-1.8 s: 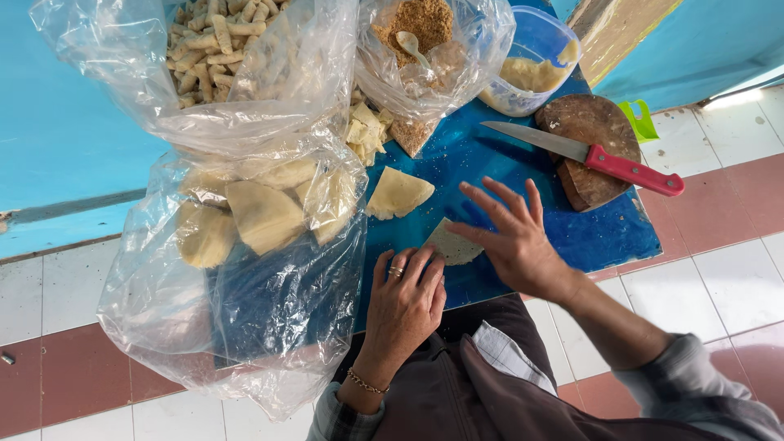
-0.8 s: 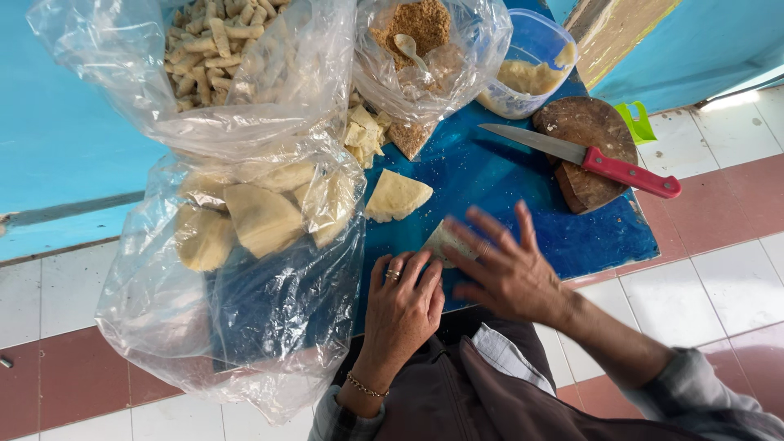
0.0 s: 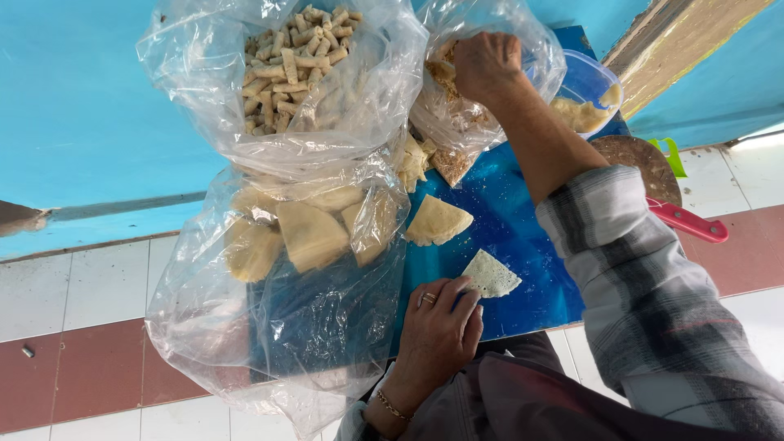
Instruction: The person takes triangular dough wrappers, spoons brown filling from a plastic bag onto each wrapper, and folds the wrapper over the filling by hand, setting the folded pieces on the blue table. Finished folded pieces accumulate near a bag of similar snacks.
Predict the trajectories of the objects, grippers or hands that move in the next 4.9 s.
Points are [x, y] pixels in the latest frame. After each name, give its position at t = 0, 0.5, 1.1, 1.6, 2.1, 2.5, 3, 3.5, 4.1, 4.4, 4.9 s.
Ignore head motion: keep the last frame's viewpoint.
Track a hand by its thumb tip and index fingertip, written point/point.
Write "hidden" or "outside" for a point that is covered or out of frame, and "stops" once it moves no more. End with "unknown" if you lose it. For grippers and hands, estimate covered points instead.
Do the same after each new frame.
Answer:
small plastic spoon: [462, 77] [465, 74] [472, 84] [489, 123] [495, 267] [493, 267] [497, 265] [493, 106] [464, 89] stops
left hand: [479, 310]/[477, 293] [477, 309]/[474, 294] [474, 304]/[471, 291] [465, 298]/[466, 288] [469, 265]/[460, 240] [467, 270]/[461, 235] [479, 275]/[469, 236] [451, 285]/[442, 274] [464, 282]/[450, 281] [449, 281]/[444, 265] [450, 278]/[446, 276]
right hand: [474, 76]/[478, 74] [487, 70]/[489, 77] [496, 85]/[492, 91] [524, 131]/[517, 137] [521, 269]/[517, 261] [516, 272]/[514, 262] [524, 270]/[520, 261] [531, 119]/[527, 117] [514, 239]/[518, 236] [510, 269]/[505, 251] [497, 280]/[504, 271]

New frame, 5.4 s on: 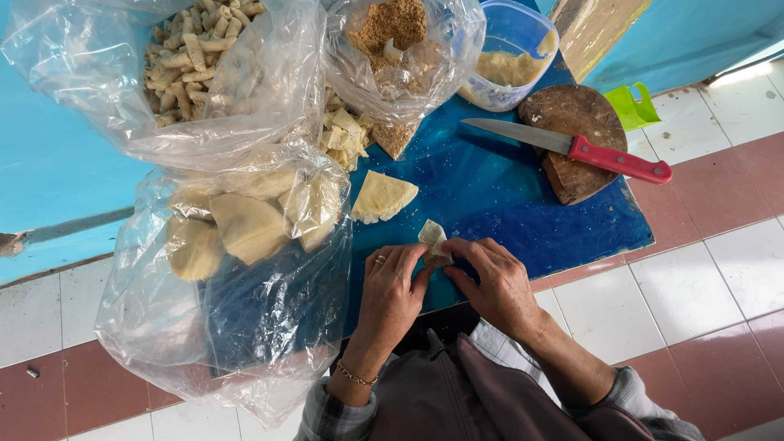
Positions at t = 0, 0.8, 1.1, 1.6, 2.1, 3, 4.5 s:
triangular dough wrapper: [434, 245] [430, 235] [430, 234] [430, 231] [429, 231] [427, 229] [207, 44]
left hand: [430, 268]/[426, 246] [425, 240]/[418, 239] [419, 235]/[414, 232] [420, 244]/[422, 238] [425, 245]/[424, 235] [424, 237]/[425, 225] [381, 230]/[378, 206]
right hand: [446, 272]/[445, 245] [437, 241]/[439, 235] [438, 257]/[432, 246] [435, 251]/[432, 237] [435, 236]/[435, 224] [442, 231]/[435, 221] [399, 202]/[398, 195]

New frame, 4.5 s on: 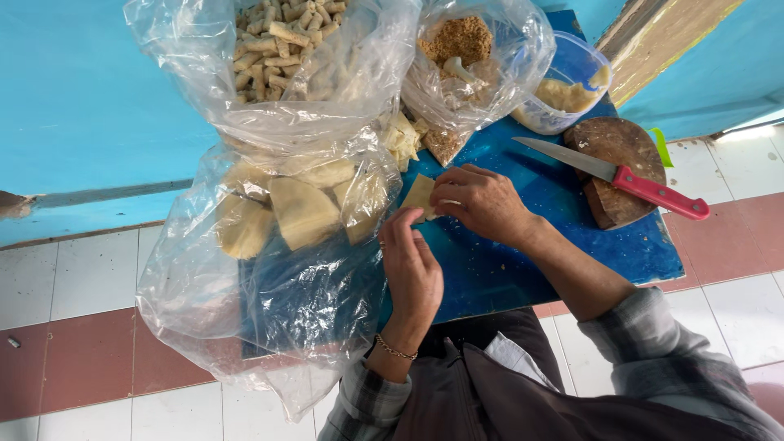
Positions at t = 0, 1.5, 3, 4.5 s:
triangular dough wrapper: [421, 196] [420, 195] [451, 143] [475, 257]
left hand: [416, 234]/[418, 210] [409, 233]/[407, 201] [424, 237]/[422, 216] [443, 277]/[448, 253]
right hand: [436, 210]/[436, 202] [422, 196]/[423, 190] [455, 140]/[457, 130] [517, 132]/[528, 100]

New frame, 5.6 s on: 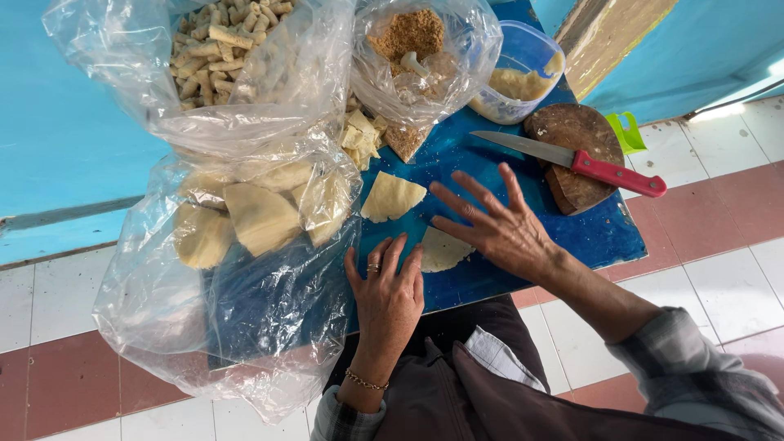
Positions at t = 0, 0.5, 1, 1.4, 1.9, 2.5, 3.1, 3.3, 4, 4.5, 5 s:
small plastic spoon: [413, 64] [413, 64] [409, 58] [406, 54] [403, 49] [413, 60] [428, 60] [442, 130] [446, 245] [447, 249] [471, 196]
left hand: [418, 269]/[418, 249] [415, 270]/[414, 252] [416, 271]/[415, 252] [420, 274]/[418, 252] [420, 274]/[418, 254] [413, 271]/[415, 252] [411, 266]/[416, 250] [401, 253]/[406, 238] [427, 260]/[416, 214] [423, 262]/[418, 224] [417, 272]/[405, 258]
right hand: [474, 233]/[435, 221] [488, 255]/[456, 244] [408, 70]/[421, 61] [420, 53]/[420, 54] [410, 45]/[404, 47] [434, 64]/[425, 61] [462, 70]/[452, 61] [489, 141]/[478, 134] [484, 253]/[473, 249] [489, 259]/[479, 257] [523, 214]/[514, 209]

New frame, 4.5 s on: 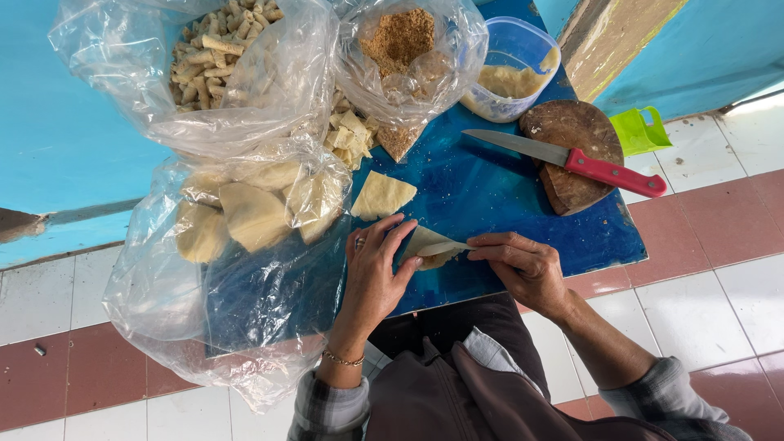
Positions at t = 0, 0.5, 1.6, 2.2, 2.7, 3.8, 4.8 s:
small plastic spoon: [443, 247] [464, 195] [393, 54] stops
triangular dough wrapper: [429, 249] [429, 249] [432, 249] [428, 246] [422, 239] stops
left hand: [419, 260]/[413, 223] [412, 270]/[400, 256] [421, 267]/[413, 249] [427, 272]/[425, 256] [421, 250]/[414, 246] [417, 239]/[409, 233] [418, 239]/[422, 228]
right hand: [486, 259]/[474, 256] [516, 213]/[505, 208] [453, 254]/[462, 240] [445, 260]/[440, 243] [431, 252]/[435, 242] [431, 256]/[429, 244] [438, 259]/[430, 227]

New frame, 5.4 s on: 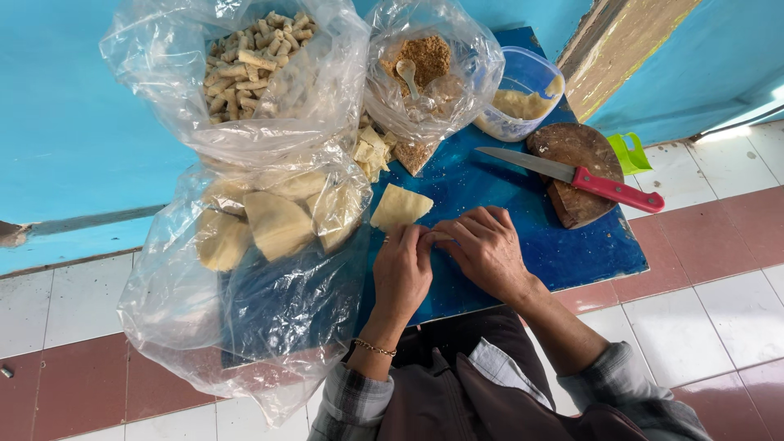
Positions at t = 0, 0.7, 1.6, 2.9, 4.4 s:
triangular dough wrapper: hidden hidden [407, 171] [446, 258] [446, 258]
left hand: [429, 235]/[425, 236] [358, 232]/[378, 224] [405, 235]/[402, 212] [423, 285]/[425, 268] [423, 283]/[424, 268]
right hand: [437, 245]/[432, 225] [382, 173]/[380, 162] [422, 157]/[415, 159] [497, 138]/[488, 112] [471, 256]/[438, 240]

